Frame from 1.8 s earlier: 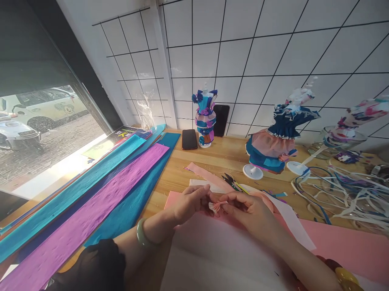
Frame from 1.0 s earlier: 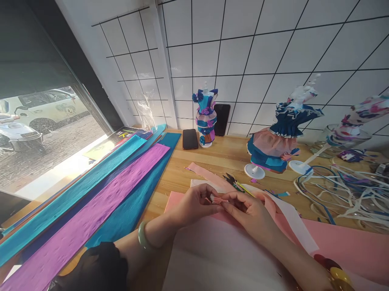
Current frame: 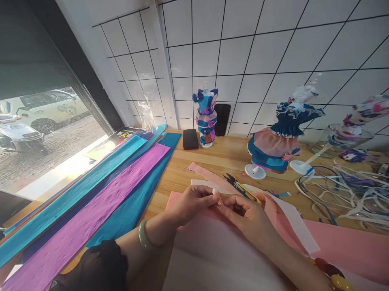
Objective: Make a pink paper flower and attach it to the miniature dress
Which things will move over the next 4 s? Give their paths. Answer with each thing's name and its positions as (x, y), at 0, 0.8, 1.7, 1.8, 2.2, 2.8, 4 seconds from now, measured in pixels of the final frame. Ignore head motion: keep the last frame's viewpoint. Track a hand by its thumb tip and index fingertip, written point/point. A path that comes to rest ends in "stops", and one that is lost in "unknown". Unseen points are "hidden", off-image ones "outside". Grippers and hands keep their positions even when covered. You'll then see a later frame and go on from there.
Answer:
left hand: (220, 198)/(221, 205) (221, 198)/(217, 200) (221, 198)/(219, 199) (221, 197)/(219, 199) (220, 197)/(217, 190) stops
right hand: (220, 204)/(220, 212) (220, 203)/(215, 198) (223, 199)/(218, 203) (223, 199)/(219, 202) (224, 200)/(218, 201) (223, 201)/(216, 196) (219, 207)/(216, 200)

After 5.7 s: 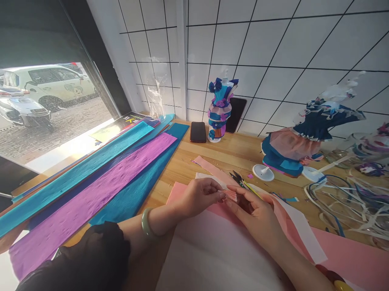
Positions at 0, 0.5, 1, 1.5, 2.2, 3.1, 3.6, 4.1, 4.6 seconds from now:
small folded pink paper piece: (227, 194) (230, 198) (233, 201) (234, 201) (234, 202) (231, 195) (230, 201) (232, 197) (229, 195)
left hand: (228, 196)/(224, 197) (230, 202)/(227, 201) (230, 203)/(229, 203) (228, 201)/(227, 203) (230, 206)/(229, 205) (225, 196)/(228, 194) (231, 205)/(236, 194) (228, 198)/(226, 199) (226, 201)/(226, 191)
right hand: (228, 199)/(227, 189) (230, 200)/(227, 201) (228, 204)/(226, 198) (228, 201)/(229, 204) (230, 203)/(229, 209) (230, 198)/(226, 191) (230, 201)/(229, 206) (229, 199)/(226, 199) (232, 198)/(228, 200)

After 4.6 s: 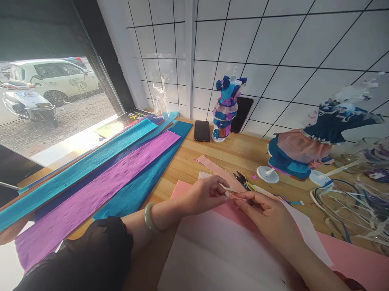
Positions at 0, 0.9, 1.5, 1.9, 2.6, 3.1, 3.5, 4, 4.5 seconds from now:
small folded pink paper piece: (233, 196) (228, 198) (229, 200) (228, 205) (229, 205) (231, 204) stops
wide pale pink paper strip: (307, 228) (307, 228) (307, 228) (307, 228) (307, 228) (281, 216) (305, 232) stops
left hand: (231, 201)/(230, 191) (227, 200)/(229, 200) (227, 200)/(230, 202) (225, 203)/(230, 208) stops
right hand: (237, 199)/(232, 201) (235, 201)/(231, 207) (234, 208)/(226, 200) (277, 206)/(266, 194) (368, 267)/(345, 249) (308, 260)/(289, 240) (349, 255)/(333, 236) (341, 268)/(330, 240) unknown

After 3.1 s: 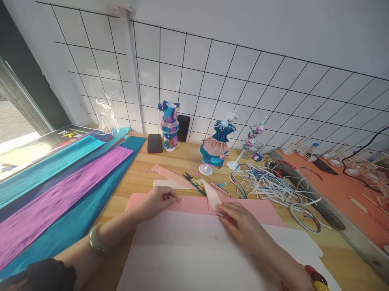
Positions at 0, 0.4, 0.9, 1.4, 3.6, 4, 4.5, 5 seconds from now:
thin white tape roll: hidden hidden hidden hidden (276, 174) (201, 193) (204, 183) (187, 196)
wide pale pink paper strip: (212, 196) (226, 201) stops
right hand: (225, 217)/(216, 210) (246, 206)/(241, 199) (244, 216)/(239, 202) unknown

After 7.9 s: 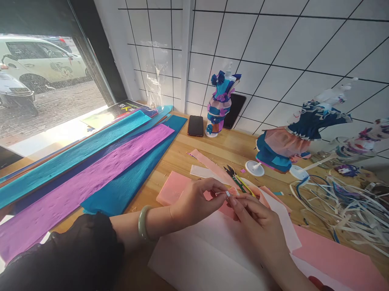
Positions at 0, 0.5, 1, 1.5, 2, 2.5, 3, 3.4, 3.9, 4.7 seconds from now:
left hand: (223, 195)/(230, 198) (228, 196)/(231, 196) (226, 195)/(231, 196) (224, 195)/(230, 196) (221, 193)/(227, 196) (223, 193)/(228, 195) (222, 201)/(237, 202) (223, 192)/(227, 193) (229, 197)/(232, 198) (230, 203)/(235, 197)
right hand: (232, 200)/(233, 219) (232, 198)/(231, 212) (233, 198)/(230, 210) (231, 197)/(232, 214) (230, 198)/(231, 214) (228, 198)/(227, 214) (231, 197)/(230, 212) (228, 202)/(224, 183) (231, 200)/(224, 195) (236, 194)/(236, 207)

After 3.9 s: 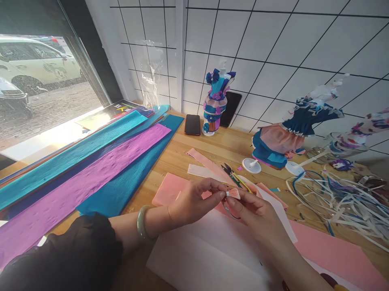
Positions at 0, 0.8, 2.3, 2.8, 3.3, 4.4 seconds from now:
small folded pink paper piece: (234, 193) (226, 196) (232, 194) (233, 195) (232, 196) (228, 198)
left hand: (225, 195)/(229, 196) (227, 201)/(231, 195) (223, 197)/(231, 194) (222, 198)/(232, 194) (223, 200)/(231, 197) (222, 187)/(220, 207)
right hand: (228, 197)/(221, 193) (233, 192)/(233, 204) (228, 194)/(225, 199) (228, 197)/(228, 205) (227, 197)/(228, 206) (222, 199)/(219, 204)

